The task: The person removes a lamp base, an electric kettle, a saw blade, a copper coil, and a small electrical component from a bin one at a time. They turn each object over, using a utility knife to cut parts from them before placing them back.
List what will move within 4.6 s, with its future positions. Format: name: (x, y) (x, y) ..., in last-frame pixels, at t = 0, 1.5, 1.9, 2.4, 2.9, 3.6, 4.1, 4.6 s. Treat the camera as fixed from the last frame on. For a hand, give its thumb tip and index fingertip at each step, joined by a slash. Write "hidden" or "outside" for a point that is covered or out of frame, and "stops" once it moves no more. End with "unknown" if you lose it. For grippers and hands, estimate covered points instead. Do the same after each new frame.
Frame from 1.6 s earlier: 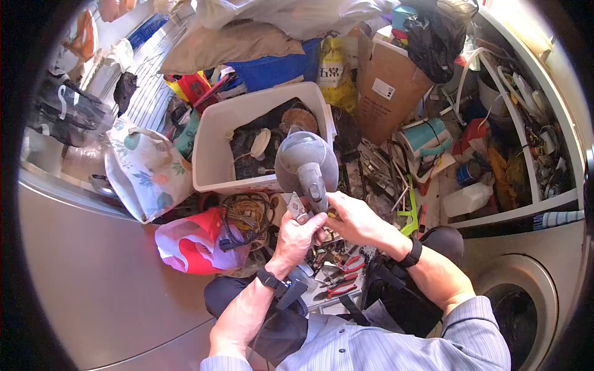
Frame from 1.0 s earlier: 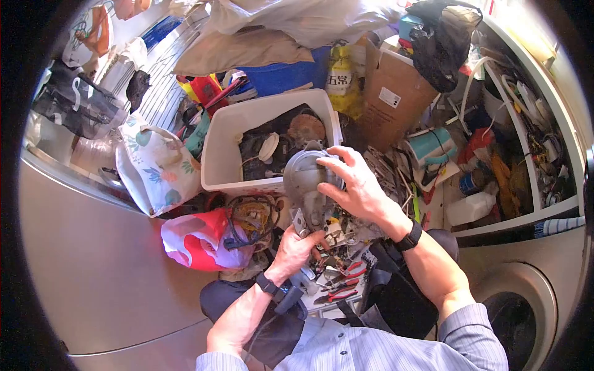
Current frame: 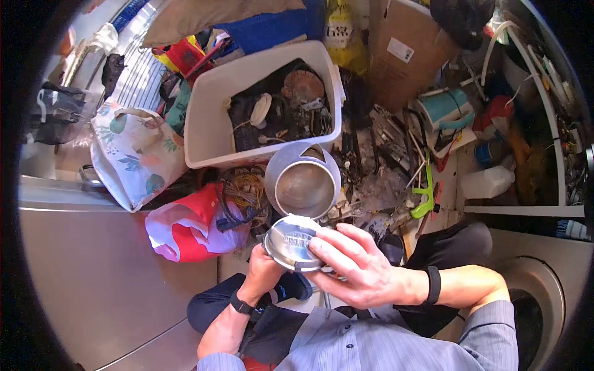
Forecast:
grey electric kettle: (303, 188) (327, 232) (328, 224) (362, 198) (391, 141) (384, 102) stops
metal utility knife: hidden hidden (297, 262) (339, 233) (267, 171) (188, 180) (167, 200) (158, 205)
left hand: (294, 247)/(297, 239) (312, 283)/(314, 273) (321, 273)/(320, 266) (365, 246)/(367, 230) (278, 159)/(277, 144) (189, 164)/(192, 153) (174, 192)/(178, 185) (168, 205)/(175, 201)
right hand: (327, 281)/(316, 272) (350, 277)/(336, 263) (364, 223)/(365, 207) (359, 235)/(351, 238) (394, 130)/(395, 140) (383, 114)/(399, 117) (287, 95)/(290, 95) (279, 116)/(277, 113)

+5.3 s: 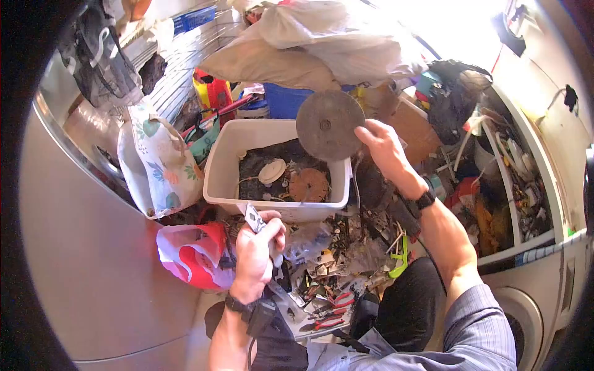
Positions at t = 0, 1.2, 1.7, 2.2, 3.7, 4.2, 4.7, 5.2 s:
metal utility knife: (260, 228) (223, 227) (228, 235) (309, 251) (229, 219) (201, 228) (207, 227) (252, 241)
dark round kettle base with cord: (329, 125) (255, 172) (248, 178) (330, 220) (362, 163) hidden hidden hidden
white round kettle base with cord: (272, 171) (272, 171) (272, 171) (272, 171) (272, 171) (270, 172) (274, 166) (308, 161)
left hand: (277, 221)/(276, 218) (233, 205)/(231, 211) (240, 214)/(238, 221) (327, 238)/(322, 240) (239, 205)/(240, 203) (210, 228)/(214, 227) (222, 228)/(225, 223) (274, 235)/(274, 236)
right hand: (358, 131)/(355, 133) (337, 264)/(333, 263) (367, 218)/(361, 216) (371, 248)/(368, 246) (364, 149)/(365, 150) (276, 173)/(274, 171) (281, 160)/(281, 156) (318, 157)/(325, 161)

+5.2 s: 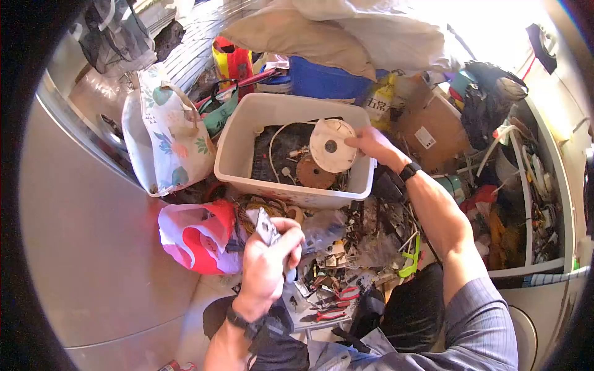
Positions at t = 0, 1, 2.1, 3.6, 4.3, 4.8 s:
metal utility knife: (270, 236) (230, 206) (307, 231) (330, 256) (329, 260) (326, 263)
white round kettle base with cord: (332, 145) (405, 151) (372, 204) (343, 272) (355, 282) (351, 284)
left hand: (297, 231)/(297, 232) (246, 188)/(245, 185) (319, 201)/(323, 215) (343, 273)/(342, 262) (345, 266)/(340, 265) (348, 270)/(340, 276)
right hand: (347, 143)/(354, 148) (437, 162)/(428, 165) (403, 225)/(405, 219) (370, 251)/(361, 253) (385, 230)/(377, 239) (379, 247)/(375, 251)

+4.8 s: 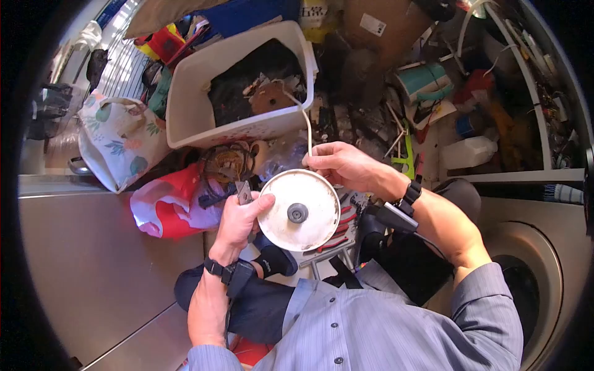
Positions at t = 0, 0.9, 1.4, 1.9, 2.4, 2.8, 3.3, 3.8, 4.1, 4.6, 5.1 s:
metal utility knife: (244, 194) (247, 200) (261, 214) (250, 214) (252, 190) (271, 193) (291, 232) (289, 234) (277, 222) (276, 177) (249, 122)
white round kettle base with cord: (298, 211) (293, 216) (296, 218) (289, 221) (290, 212) (299, 214) (293, 240) (288, 243) (288, 234) (291, 189) (373, 114)
left hand: (271, 196)/(271, 204) (271, 205)/(266, 212) (277, 220)/(264, 221) (267, 216)/(260, 220) (271, 193)/(272, 186) (289, 199)/(288, 189) (295, 240)/(306, 222) (284, 242)/(296, 225) (284, 225)/(287, 211) (298, 176)/(300, 159) (277, 113)/(275, 104)
right hand: (307, 159)/(306, 165) (300, 175)/(297, 171) (325, 74)/(314, 79) (309, 104)/(298, 104) (312, 225)/(310, 221) (313, 234)/(311, 228) (298, 113)/(293, 122) (301, 108)/(295, 101) (305, 110)/(297, 114) (324, 185)/(314, 143) (424, 114)/(426, 114)

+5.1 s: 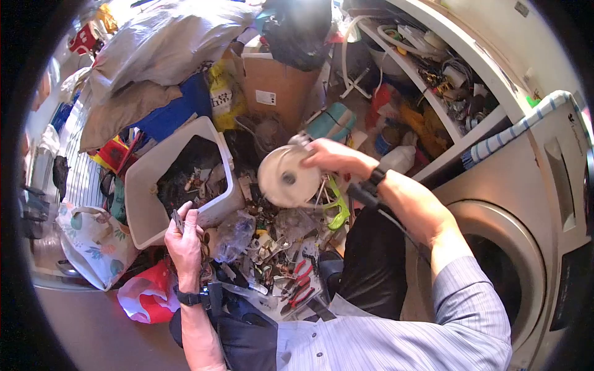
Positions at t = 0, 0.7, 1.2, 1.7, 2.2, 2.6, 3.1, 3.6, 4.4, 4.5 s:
metal utility knife: (179, 223) (167, 234) (136, 261) (174, 252) (202, 182) (200, 173) (199, 174) (188, 179) (182, 216) (183, 217)
white round kettle base with cord: (289, 176) (321, 121) (307, 125) stops
copper coil: hidden hidden hidden (201, 203) (201, 203) (201, 203) (191, 197) (148, 215) (165, 242) (166, 242)
left hand: (193, 212)/(193, 205) (165, 219)/(169, 214) (121, 248)/(132, 237) (174, 257)/(176, 246) (153, 202)/(153, 201) (188, 203)/(189, 198) (191, 197)/(192, 195) (147, 213)/(149, 209) (151, 241)/(156, 227) (152, 245)/(157, 228)
right hand: (305, 168)/(311, 166) (316, 122)/(322, 131) (279, 133)/(286, 127) (179, 263)/(181, 254) (208, 186)/(206, 177) (206, 178)/(202, 167) (205, 180)/(200, 168) (178, 191)/(181, 195) (174, 252)/(171, 228) (176, 252)/(172, 229)

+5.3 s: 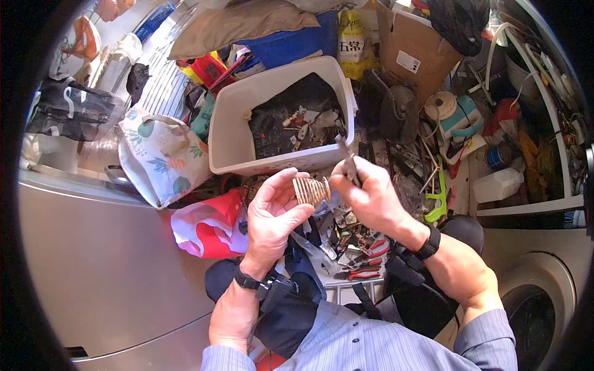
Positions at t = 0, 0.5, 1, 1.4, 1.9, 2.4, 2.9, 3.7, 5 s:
metal utility knife: (350, 165) (343, 179) (338, 173) (329, 158) (329, 163) (329, 169) (333, 174) (343, 178) (367, 189)
copper coil: (311, 190) (311, 197) (317, 197) (312, 189) (308, 196) (309, 196) (310, 193) (315, 206) (339, 217)
left hand: (310, 208)/(295, 170) (321, 209)/(292, 168) (310, 189)/(318, 180) (304, 178)/(314, 170) (301, 184)/(303, 174) (303, 187)/(304, 176) (314, 211)/(296, 173) (313, 196)/(311, 164) (320, 212)/(335, 201)
right hand: (335, 181)/(339, 181) (331, 193)/(324, 201) (329, 195)/(327, 205) (320, 179)/(320, 189) (316, 187)/(317, 198) (318, 188)/(314, 195) (327, 201)/(316, 192) (336, 214)/(326, 201) (356, 225)/(345, 204)

